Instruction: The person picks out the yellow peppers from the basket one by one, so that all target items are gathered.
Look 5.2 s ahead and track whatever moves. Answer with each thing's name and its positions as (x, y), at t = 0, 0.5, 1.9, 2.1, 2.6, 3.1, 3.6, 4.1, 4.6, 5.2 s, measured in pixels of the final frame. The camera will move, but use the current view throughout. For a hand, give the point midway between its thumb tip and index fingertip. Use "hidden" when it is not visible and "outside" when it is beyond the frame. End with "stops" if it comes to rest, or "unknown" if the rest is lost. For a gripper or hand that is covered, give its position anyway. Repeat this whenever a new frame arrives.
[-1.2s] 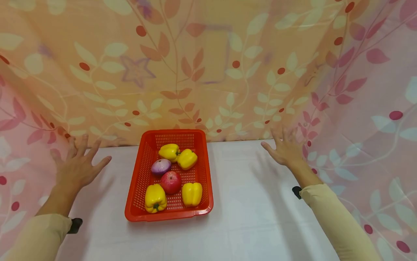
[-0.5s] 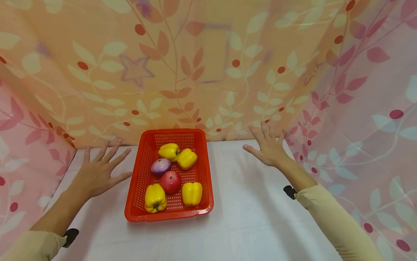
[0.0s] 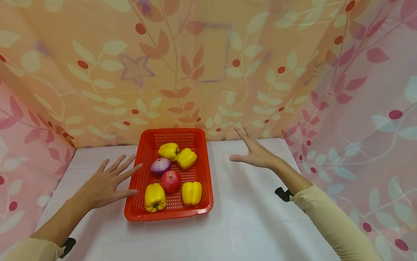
yellow bell pepper: (192, 193) (192, 193) (192, 193) (192, 193) (188, 193) (187, 198) (185, 197) (184, 198) (182, 198) (178, 198)
left hand: (137, 179) (138, 188) (135, 193) (135, 193) unknown
right hand: (232, 142) (220, 149) (185, 178) (184, 180) (181, 180) (174, 191) stops

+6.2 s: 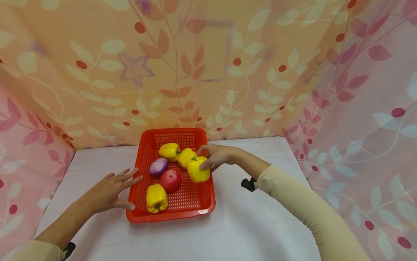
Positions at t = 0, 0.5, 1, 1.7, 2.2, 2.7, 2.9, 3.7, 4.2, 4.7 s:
yellow bell pepper: (199, 170) (230, 148) (251, 146) (262, 154) stops
right hand: (197, 164) (230, 142) (253, 141) (267, 148) (274, 150) (272, 152) (271, 151) (261, 128) (224, 132) (197, 146)

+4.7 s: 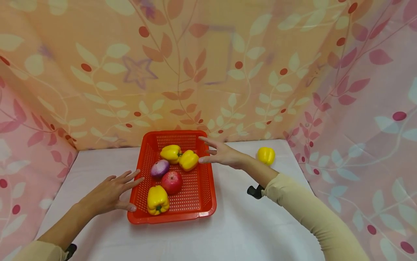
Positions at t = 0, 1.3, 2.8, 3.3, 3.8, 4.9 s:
yellow bell pepper: (158, 200) (158, 200) (157, 198) (157, 198) (156, 200) (168, 199)
right hand: (198, 148) (156, 184) (150, 191) (149, 194) (149, 197) (162, 195)

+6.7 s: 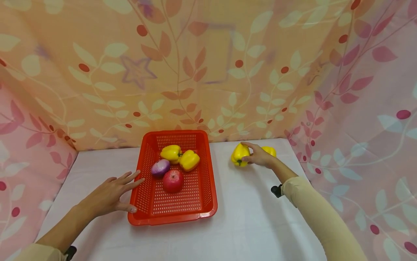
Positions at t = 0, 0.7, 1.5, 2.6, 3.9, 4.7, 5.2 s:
right hand: (241, 151) (246, 153) (246, 151) (222, 132) (187, 146) (185, 154) (185, 156)

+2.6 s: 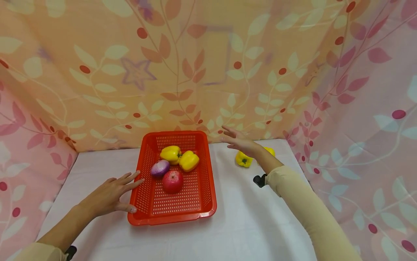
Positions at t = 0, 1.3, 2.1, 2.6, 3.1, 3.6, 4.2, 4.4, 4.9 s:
yellow bell pepper: (189, 161) (189, 161) (187, 162) (185, 162) (185, 162) (188, 154) (196, 146) (205, 146) (237, 154)
right hand: (221, 132) (187, 146) (184, 155) (185, 157) (184, 158) (187, 151) (197, 143) (206, 143) (237, 152)

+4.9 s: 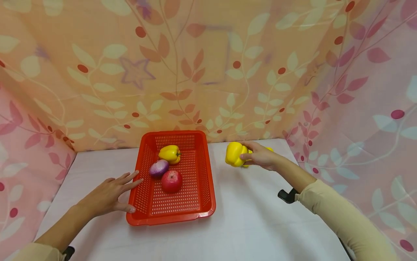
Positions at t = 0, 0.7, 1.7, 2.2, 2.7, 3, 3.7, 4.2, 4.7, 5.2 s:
yellow bell pepper: (236, 154) (266, 170) (269, 174) stops
right hand: (236, 152) (268, 167) (271, 172) (273, 167) (269, 139) (248, 133) (209, 132) (190, 137) (181, 143) (174, 148)

